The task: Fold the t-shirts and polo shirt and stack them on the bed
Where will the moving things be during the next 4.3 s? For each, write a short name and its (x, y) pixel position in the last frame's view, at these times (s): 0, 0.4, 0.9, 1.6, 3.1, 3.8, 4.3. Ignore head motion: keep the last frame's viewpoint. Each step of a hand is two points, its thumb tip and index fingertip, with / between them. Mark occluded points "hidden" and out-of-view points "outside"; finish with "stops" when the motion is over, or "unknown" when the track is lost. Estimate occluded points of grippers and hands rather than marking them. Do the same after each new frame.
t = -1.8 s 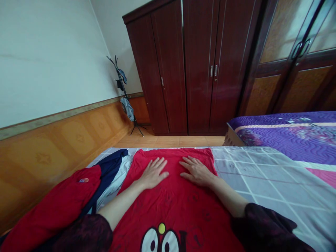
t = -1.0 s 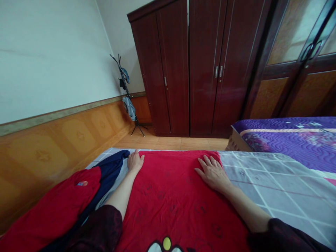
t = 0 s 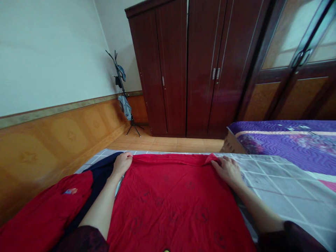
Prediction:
red t-shirt with cartoon eyes: (172, 213) (170, 214) (172, 213) (172, 212) (173, 218) (168, 238) (168, 251)
left hand: (130, 158)/(133, 160) (135, 159)/(136, 159) (135, 155)/(136, 155) (163, 163)/(163, 155) (143, 210)/(144, 188) (140, 225)/(144, 199) (141, 226)/(145, 201)
right hand: (214, 161)/(217, 162) (216, 157)/(213, 158) (220, 155)/(217, 156) (197, 167)/(200, 155) (196, 171)/(203, 159) (140, 232)/(145, 202) (217, 238)/(224, 209)

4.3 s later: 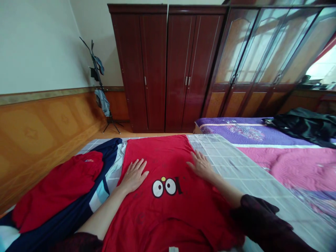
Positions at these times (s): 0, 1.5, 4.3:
right hand: (187, 165)/(190, 155) (188, 139)/(190, 139) (219, 185)/(217, 183)

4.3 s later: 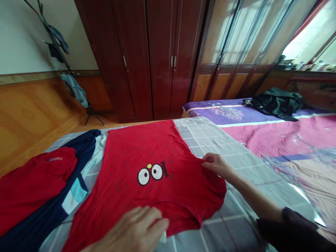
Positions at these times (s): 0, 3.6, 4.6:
red t-shirt with cartoon eyes: (147, 168) (147, 163) (147, 161)
left hand: (170, 231)/(180, 220) (207, 232)/(204, 222) (190, 206)/(183, 206)
right hand: (203, 164)/(202, 162) (206, 168)/(205, 172) (186, 166)/(183, 154)

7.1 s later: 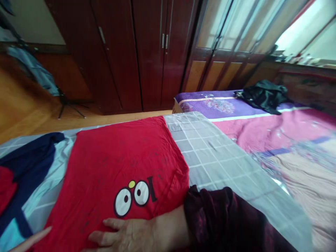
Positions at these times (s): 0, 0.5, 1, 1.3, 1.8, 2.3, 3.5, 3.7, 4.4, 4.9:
red t-shirt with cartoon eyes: (126, 178) (128, 180) (130, 181) (127, 181) (121, 187) (124, 185) stops

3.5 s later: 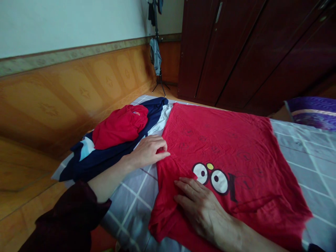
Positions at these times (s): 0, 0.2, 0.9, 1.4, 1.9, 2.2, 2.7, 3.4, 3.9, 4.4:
left hand: (169, 158)/(163, 157) (161, 216)/(152, 195) (165, 225)/(161, 205) (162, 215)/(159, 210) (160, 222)/(154, 210) (165, 153)/(167, 152) (161, 152)/(162, 154) (165, 153)/(162, 154) (167, 156)/(170, 151) (183, 202)/(190, 166)
right hand: (186, 204)/(174, 202) (187, 198)/(176, 193) (187, 195)/(175, 192) (188, 194)/(174, 191) (185, 199)/(173, 195) (186, 199)/(173, 196) (183, 205)/(171, 195) (181, 203)/(172, 195) (181, 204)/(171, 194) (178, 204)/(172, 196)

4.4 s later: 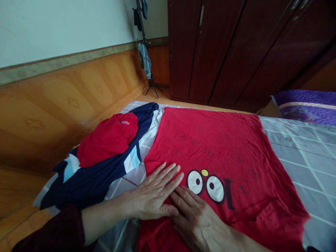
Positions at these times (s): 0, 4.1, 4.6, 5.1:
red t-shirt with cartoon eyes: (209, 169) (204, 157) (206, 156) (204, 157)
left hand: (177, 217)/(183, 175) (175, 126)/(176, 119) (196, 142)/(204, 132) (193, 148)/(192, 132)
right hand: (172, 221)/(166, 212) (247, 139)/(244, 141) (220, 154)/(217, 137) (213, 159)/(219, 142)

